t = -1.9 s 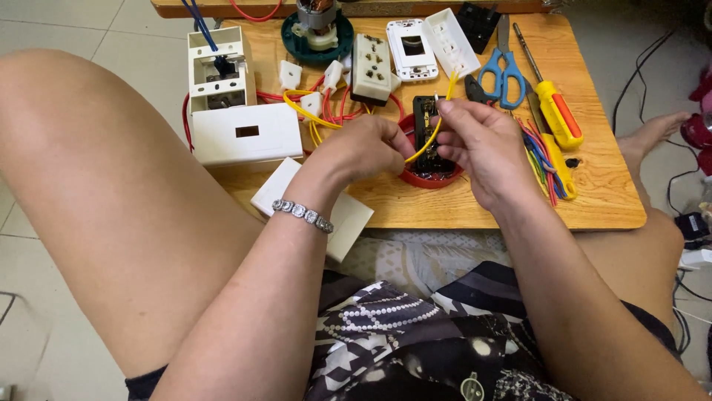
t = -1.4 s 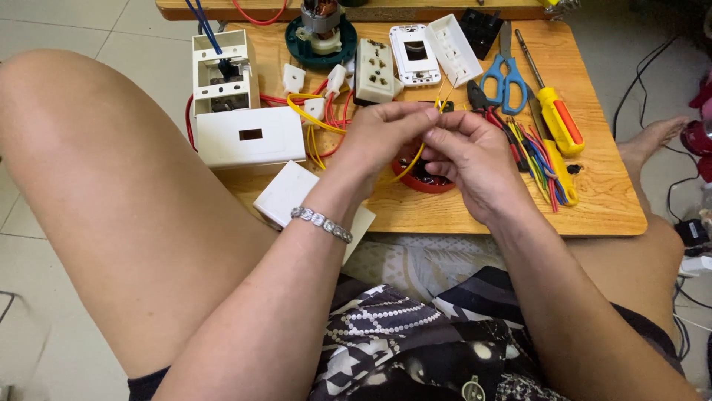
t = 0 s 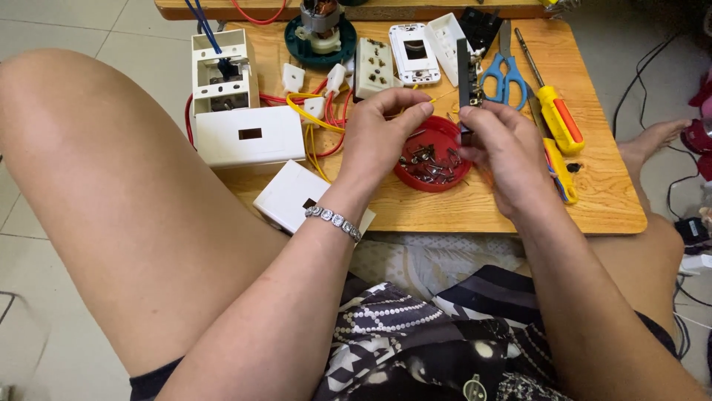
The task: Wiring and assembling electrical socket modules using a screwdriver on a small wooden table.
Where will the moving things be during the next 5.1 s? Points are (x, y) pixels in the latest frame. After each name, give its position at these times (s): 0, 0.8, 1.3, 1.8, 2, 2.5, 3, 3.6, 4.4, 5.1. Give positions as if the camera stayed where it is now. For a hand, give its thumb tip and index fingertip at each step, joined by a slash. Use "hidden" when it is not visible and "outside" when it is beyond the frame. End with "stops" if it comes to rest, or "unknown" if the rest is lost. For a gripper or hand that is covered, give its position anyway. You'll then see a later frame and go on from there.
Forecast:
black socket module with brass terminals: (467, 85) (439, 101) (425, 102) (424, 93) (436, 81) (439, 76) (422, 80) (431, 94) (425, 93) (412, 87)
yellow two-core wire: (432, 101) (421, 114) (415, 111) (407, 111) (412, 111) (393, 162) (398, 142) (404, 116) (404, 117) (396, 112)
left hand: (429, 112)/(428, 101) (436, 112)/(444, 102) (427, 110)/(433, 102) (428, 113)/(435, 101) (431, 116)/(438, 103) (431, 103)/(428, 110) (420, 101)/(420, 109) (433, 113)/(428, 120) (429, 114)/(421, 118) (423, 105)/(416, 112)
right hand: (460, 111)/(471, 106) (494, 97)/(452, 122) (480, 103)/(445, 118) (456, 118)/(444, 112) (444, 116)/(459, 95) (421, 129)/(462, 87) (428, 117)/(453, 94) (456, 102)/(459, 97) (451, 99)/(457, 100) (439, 112)/(439, 115)

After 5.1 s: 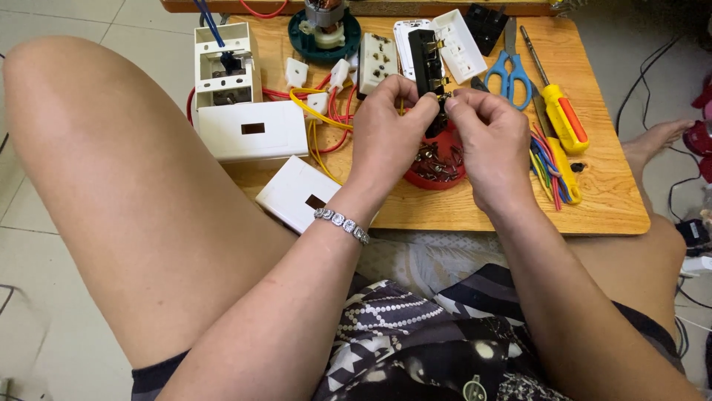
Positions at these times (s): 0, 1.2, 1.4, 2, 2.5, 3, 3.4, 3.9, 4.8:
black socket module with brass terminals: (429, 81) (457, 84) (457, 85) (445, 94) (448, 97) (449, 97) (443, 103) (444, 99) (446, 91)
yellow two-core wire: (404, 108) (415, 105) (434, 101) (409, 164) (409, 165) (411, 164) (413, 163) (407, 162) (399, 171)
left hand: (432, 101)/(423, 109) (434, 102)/(424, 89) (427, 98)/(428, 88) (435, 116)/(427, 114) (432, 119)/(431, 110) (432, 107)/(434, 102) (426, 107)/(424, 110) (427, 114)/(414, 118) (431, 99)/(429, 96)
right hand: (447, 109)/(446, 112) (484, 97)/(477, 97) (484, 97)/(476, 97) (470, 105)/(462, 102) (469, 106)/(468, 106) (471, 107)/(469, 107) (462, 110)/(462, 112) (465, 111)/(462, 109) (470, 104)/(467, 101)

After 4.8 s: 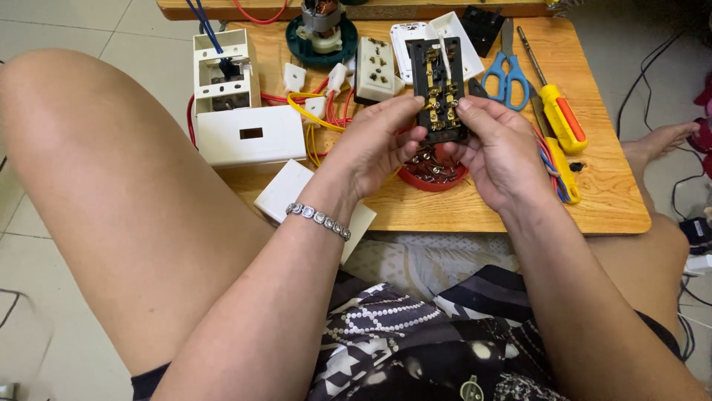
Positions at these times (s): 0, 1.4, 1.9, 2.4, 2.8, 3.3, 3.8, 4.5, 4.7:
black socket module with brass terminals: (438, 91) (394, 71) (399, 74) (398, 76) (406, 77) (409, 76) (414, 80) stops
small orange screwdriver: hidden (473, 124) (440, 135) (439, 136) (434, 139) (434, 139) (436, 141) (442, 143) (443, 152)
left hand: (422, 100)/(422, 97) (384, 97)/(385, 90) (392, 101)/(389, 93) (392, 102)/(390, 94) (395, 103)/(394, 93) (397, 104)/(396, 93) (400, 105)/(398, 95) stops
right hand: (462, 103)/(459, 101) (483, 146)/(477, 125) (445, 155)/(440, 135) (444, 156)/(439, 133) (449, 152)/(438, 145) (447, 149)/(431, 150) (449, 148)/(434, 167) (439, 155)/(443, 146) (452, 145)/(439, 154)

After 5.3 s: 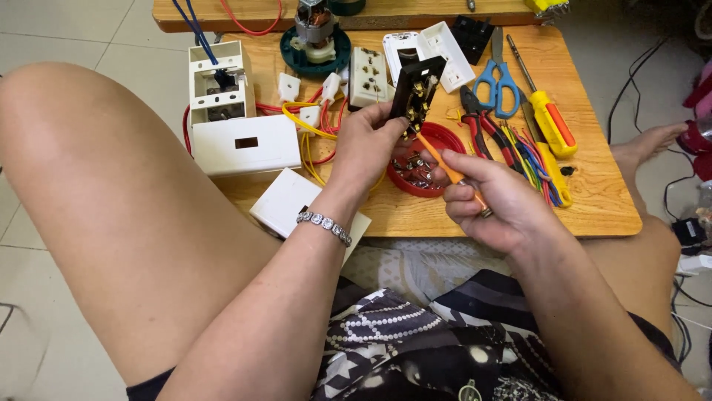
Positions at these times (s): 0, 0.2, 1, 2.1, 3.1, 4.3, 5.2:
black socket module with brass terminals: (417, 97) (403, 82) (400, 85) (409, 86) (419, 88) (423, 92) (427, 101)
small orange screwdriver: (448, 169) (447, 167) (452, 138) (434, 145) (450, 169) (451, 167) (453, 175)
right hand: (445, 153)/(437, 155) (447, 147)/(432, 145) (455, 156)/(453, 126) (441, 159)/(433, 147) (446, 146)/(429, 153) (448, 144)/(433, 144) (443, 147)/(426, 151)

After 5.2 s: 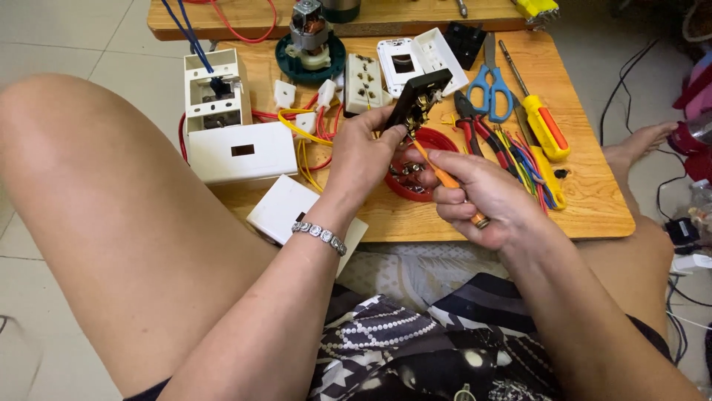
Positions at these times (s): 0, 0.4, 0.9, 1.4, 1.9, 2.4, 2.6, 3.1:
black socket module with brass terminals: (418, 105) (419, 101) (418, 100) (384, 85) (389, 87) (387, 82) (388, 82) (398, 97)
yellow two-core wire: hidden hidden hidden (377, 167) (388, 163) (406, 153) (407, 152) (420, 152)
small orange screwdriver: (445, 178) (443, 177) (449, 175) (506, 137) hidden hidden hidden hidden
left hand: (395, 129)/(398, 113) (398, 127)/(402, 113) (401, 126)/(400, 110) (377, 96)/(373, 97) (370, 84)/(389, 93) (358, 75)/(401, 88) (363, 80)/(408, 86) (371, 73)/(409, 97)
right hand: (434, 151)/(418, 155) (433, 152)/(418, 153) (433, 143)/(432, 158) (497, 157)/(505, 137) (472, 165)/(478, 139) (412, 105)/(402, 107) (416, 108)/(411, 105) (437, 109)/(435, 99)

